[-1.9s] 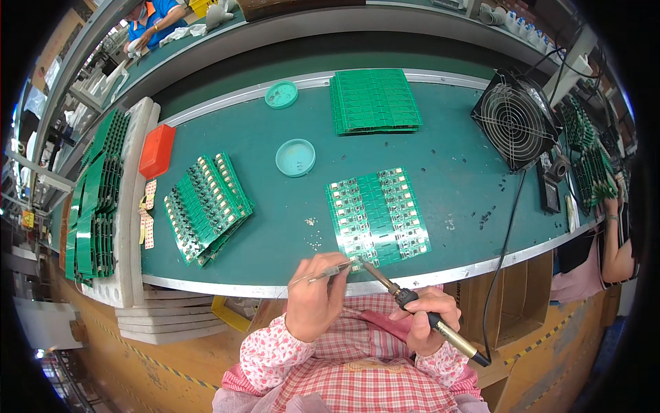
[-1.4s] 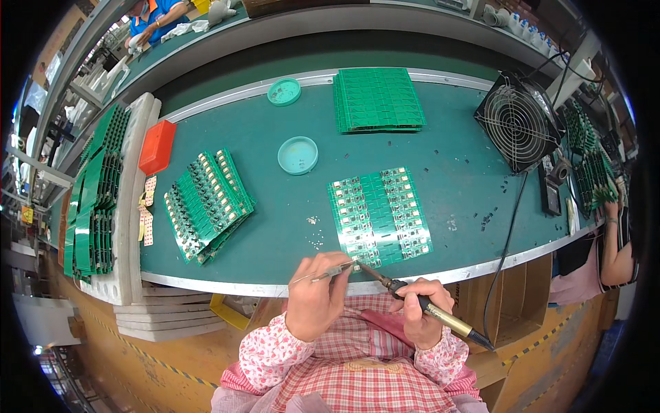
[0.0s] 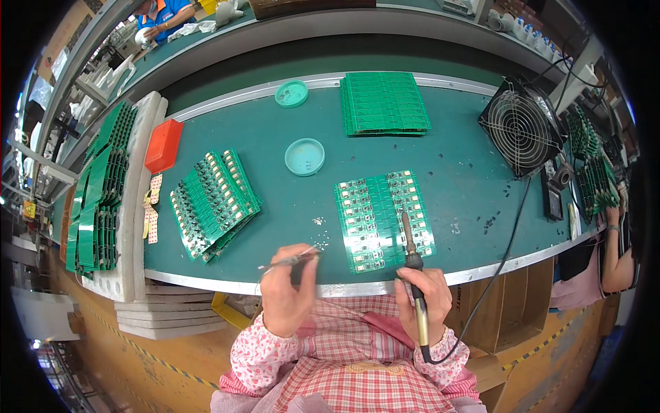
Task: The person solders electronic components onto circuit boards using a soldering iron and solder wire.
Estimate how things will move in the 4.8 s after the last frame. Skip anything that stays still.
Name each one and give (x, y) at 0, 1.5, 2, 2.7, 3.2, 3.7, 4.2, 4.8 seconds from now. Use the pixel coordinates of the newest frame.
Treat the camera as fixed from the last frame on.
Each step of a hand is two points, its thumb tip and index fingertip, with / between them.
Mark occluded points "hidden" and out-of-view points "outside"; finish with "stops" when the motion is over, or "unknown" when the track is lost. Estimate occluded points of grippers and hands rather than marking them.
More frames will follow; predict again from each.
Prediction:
soldering iron: (417, 279) (411, 273) (411, 273) (430, 297) (428, 298) (427, 315) (423, 325) (418, 321)
metal tweezers: (294, 259) (295, 257) (297, 263) (330, 275) (333, 277) stops
solder wire: (279, 263) (281, 261) (283, 266) (307, 278) stops
left hand: (314, 263)/(311, 253) (309, 260)/(307, 250) (312, 260)/(310, 250) (343, 277)/(345, 267) (346, 278)/(349, 268) stops
right hand: (398, 282)/(405, 270) (398, 271)/(400, 256) (398, 271)/(400, 256) (413, 294)/(419, 281) (410, 294)/(417, 283) (415, 315)/(417, 305) (411, 329)/(413, 320) (405, 318)/(406, 310)

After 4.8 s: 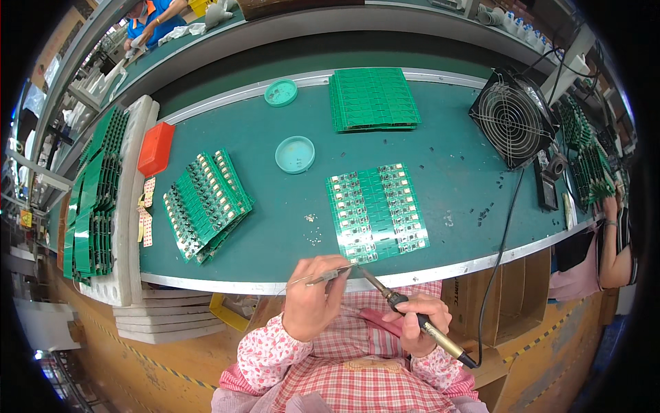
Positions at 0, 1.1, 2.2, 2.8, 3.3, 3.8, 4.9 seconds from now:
soldering iron: (415, 315) (424, 317) (434, 253) (462, 258) (477, 269) (446, 243) (409, 110)
metal tweezers: (329, 275) (329, 276) (314, 265) (327, 271) (315, 255) (206, 242) (307, 273)
green circuit board panel: (377, 214) (377, 214) (374, 212) (382, 207) (389, 212) (244, 203) (198, 202)
left hand: (341, 274)/(345, 264) (341, 274)/(346, 264) (335, 275)/(335, 261) (341, 279)/(340, 265) (342, 274)/(344, 257) (236, 241)/(232, 228) (324, 262)/(321, 252)
right hand: (401, 312)/(402, 305) (411, 315)/(413, 305) (415, 247)/(434, 227) (432, 243)/(466, 219) (445, 261)/(485, 239) (422, 242)/(438, 214) (403, 120)/(396, 99)

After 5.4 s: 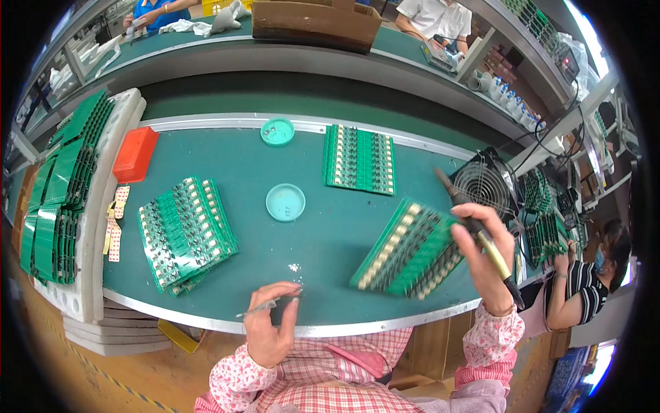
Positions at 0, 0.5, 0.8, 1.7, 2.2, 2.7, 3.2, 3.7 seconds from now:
soldering iron: (478, 230) (401, 229) (370, 306) (401, 288) stops
metal tweezers: (268, 305) (288, 309) (337, 333) (257, 294) (257, 295) (255, 296) (255, 296) (298, 265)
solder wire: (259, 306) (269, 312) (304, 328) (246, 297) (248, 297) (247, 298) (246, 298) (279, 273)
green circuit board panel: (412, 250) (363, 280) (361, 274) (366, 277) stops
left hand: (293, 304)/(290, 291) (308, 309)/(311, 295) (338, 330)/(349, 316) (273, 293)/(270, 284) (271, 293)/(269, 286) (270, 293)/(268, 287) (271, 293)/(268, 286) (309, 269)/(310, 264)
right hand: (452, 229)/(456, 210) (381, 245)/(388, 226) (358, 323)/(358, 312) (382, 297)/(391, 275) stops

